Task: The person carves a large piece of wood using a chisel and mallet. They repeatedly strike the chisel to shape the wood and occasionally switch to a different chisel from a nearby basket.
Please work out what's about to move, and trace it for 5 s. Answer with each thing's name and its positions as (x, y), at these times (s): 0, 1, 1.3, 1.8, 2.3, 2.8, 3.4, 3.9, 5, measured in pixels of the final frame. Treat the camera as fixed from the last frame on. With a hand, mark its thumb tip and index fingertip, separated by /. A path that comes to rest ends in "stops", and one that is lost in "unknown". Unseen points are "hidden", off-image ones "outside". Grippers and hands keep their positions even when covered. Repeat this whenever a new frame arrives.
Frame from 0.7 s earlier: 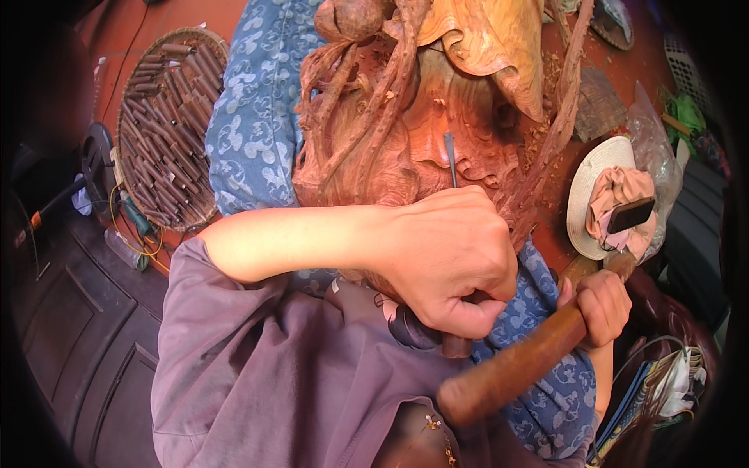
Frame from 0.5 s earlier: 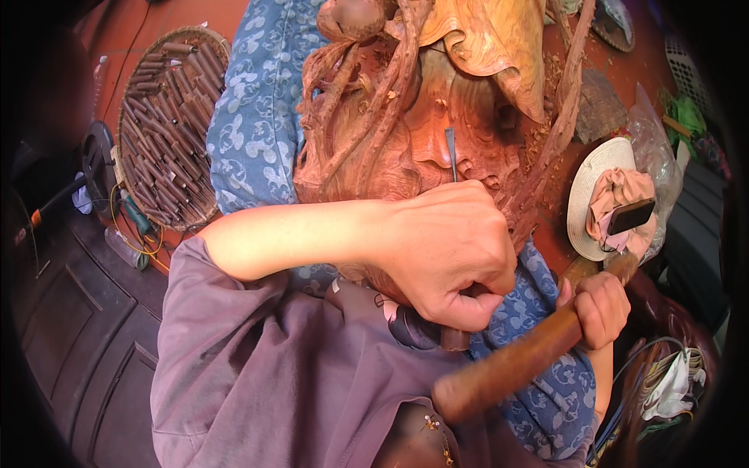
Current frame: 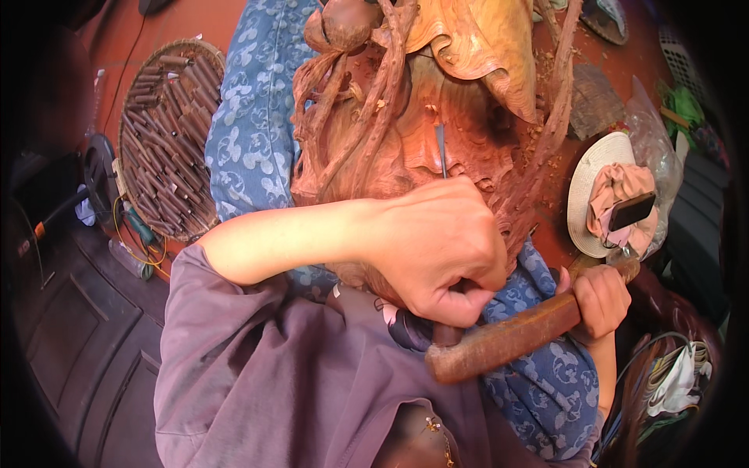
wood-handled steel chisel: (444, 164) (435, 153) (437, 166) (444, 165) (441, 161) (438, 153) (427, 157) (442, 162) (441, 148)
wooden club mallet: (529, 329) (532, 316) (536, 325) (537, 341) (534, 321) (533, 303) (538, 319) (536, 347) (532, 313)
left hand: (467, 296)/(451, 269) (467, 278)/(456, 259) (478, 295)/(460, 277) (475, 294)/(458, 273) (472, 285)/(457, 265) (468, 275)/(454, 255) (478, 271)/(461, 262) (474, 293)/(458, 272) (477, 276)/(463, 257)
right hand: (566, 270)/(578, 285) (562, 260)/(571, 270) (563, 262)/(574, 275) (562, 271)/(576, 289) (565, 261)/(577, 273) (565, 251)/(578, 267) (563, 251)/(576, 266) (564, 272)/(579, 288) (565, 253)/(577, 266)

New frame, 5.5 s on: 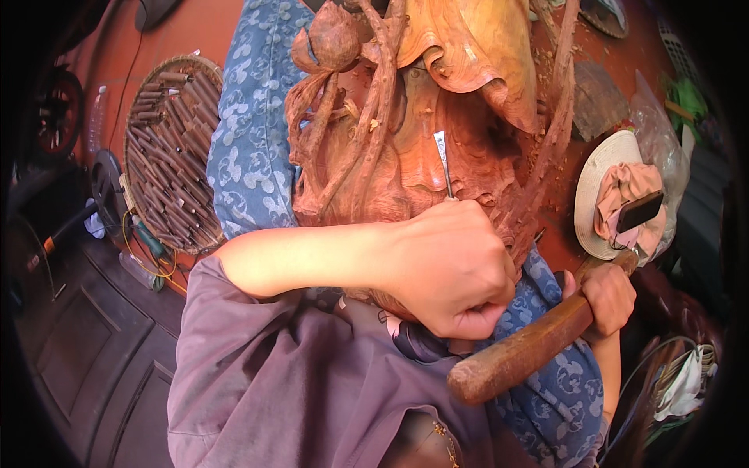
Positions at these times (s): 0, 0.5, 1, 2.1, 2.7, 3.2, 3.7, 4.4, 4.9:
wood-handled steel chisel: (448, 184) (438, 166) (438, 161) (442, 157) (441, 164) (444, 150) (439, 140) (523, 350) (510, 354)
wooden club mallet: (543, 335) (546, 339) (548, 331) (542, 334) (540, 317) (542, 322) (540, 312) (582, 264) (568, 273)
left hand: (486, 305)/(470, 292) (486, 290)/(465, 272) (483, 280)/(465, 262) (493, 282)/(473, 265) (489, 281)/(475, 271) (501, 267)/(479, 252) (497, 253)/(475, 240) (486, 361)/(511, 328) (483, 361)/(494, 339)
right hand: (571, 270)/(586, 284) (564, 266)/(579, 283) (562, 261)/(579, 275) (565, 263)/(579, 276) (564, 259)/(578, 266) (565, 255)/(578, 267) (557, 251)/(575, 260) (555, 254)/(568, 240) (539, 262)/(554, 249)

